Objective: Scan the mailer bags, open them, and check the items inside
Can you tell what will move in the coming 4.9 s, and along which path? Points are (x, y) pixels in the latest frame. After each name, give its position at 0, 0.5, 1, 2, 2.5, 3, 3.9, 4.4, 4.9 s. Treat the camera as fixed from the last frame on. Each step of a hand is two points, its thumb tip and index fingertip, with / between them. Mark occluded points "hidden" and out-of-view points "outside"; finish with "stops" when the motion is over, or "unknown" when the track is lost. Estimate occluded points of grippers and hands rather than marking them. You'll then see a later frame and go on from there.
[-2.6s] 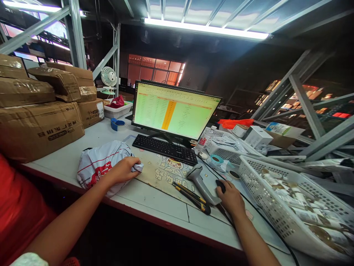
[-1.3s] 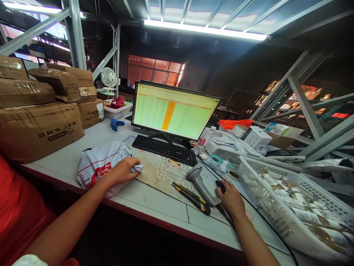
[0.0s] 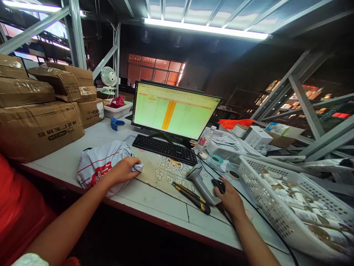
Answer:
white mailer bag with red print: (103, 164) (104, 165) (110, 165) (139, 167) (133, 170) (125, 172) (126, 170) (140, 175) (125, 176)
gray barcode scanner: (201, 184) (201, 184) (201, 184) (214, 175) (190, 168) (199, 179) (197, 179) stops
yellow and black utility knife: (192, 198) (192, 198) (192, 198) (192, 198) (192, 198) (192, 198) (192, 198) (194, 186) (159, 157)
left hand: (138, 171)/(140, 168) (140, 171)/(141, 166) (111, 192)/(117, 172) (124, 147)/(122, 152) (116, 152)/(117, 155) (102, 150)/(113, 156) (106, 155)/(109, 150) (119, 196)/(143, 193) (110, 192)/(112, 178)
right hand: (216, 185)/(218, 178) (215, 185)/(215, 180) (218, 180)/(219, 174) (207, 186)/(212, 189) (189, 177)/(191, 180) (196, 166)/(198, 161) (176, 166)/(176, 161) (195, 191)/(191, 182) (161, 164)/(155, 153)

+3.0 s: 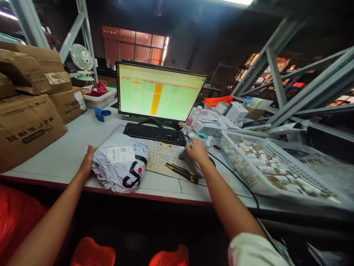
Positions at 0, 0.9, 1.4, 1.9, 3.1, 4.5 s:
white mailer bag with red print: (121, 163) (121, 161) (136, 164) (121, 167) (128, 172) (124, 187)
yellow and black utility knife: (183, 172) (183, 172) (185, 164) (152, 143) (167, 162) (179, 168)
left hand: (92, 145)/(105, 149) (98, 150)/(100, 144) (119, 186)/(141, 180) (109, 184)/(108, 171) (136, 163)/(133, 160) (99, 194)/(100, 195)
right hand: (186, 146)/(187, 141) (168, 150)/(168, 145) (187, 168)/(182, 162) (155, 150)/(148, 140) (166, 160)/(166, 154) (120, 156)/(118, 156)

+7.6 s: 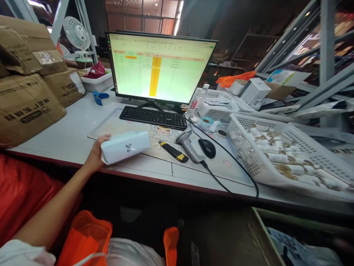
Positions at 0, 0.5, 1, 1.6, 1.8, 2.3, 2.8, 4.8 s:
gray barcode scanner: (189, 146) (186, 142) (167, 124) (192, 139) (191, 142) (194, 143) stops
white and pink product box: (126, 146) (130, 151) (131, 152) (128, 138) (127, 138) (128, 138) (128, 138) hidden
left hand: (117, 154)/(111, 140) (112, 156)/(114, 146) (112, 156)/(115, 147) (116, 149)/(110, 141) stops

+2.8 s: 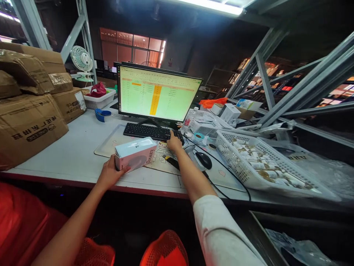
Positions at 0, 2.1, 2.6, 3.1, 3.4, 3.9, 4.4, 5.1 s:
gray barcode scanner: (192, 156) (192, 156) (192, 156) (190, 154) (189, 153) (182, 142) (168, 158) (176, 150)
white mailer bag with red print: hidden hidden hidden hidden (148, 165) (147, 169) (145, 167) (147, 174)
right hand: (168, 141)/(171, 132) (151, 169)/(148, 171) (162, 164)/(158, 164) (190, 160)/(196, 157) (189, 160)/(192, 157) (181, 153)/(187, 154) (173, 175)/(178, 168) (178, 162)/(180, 160)

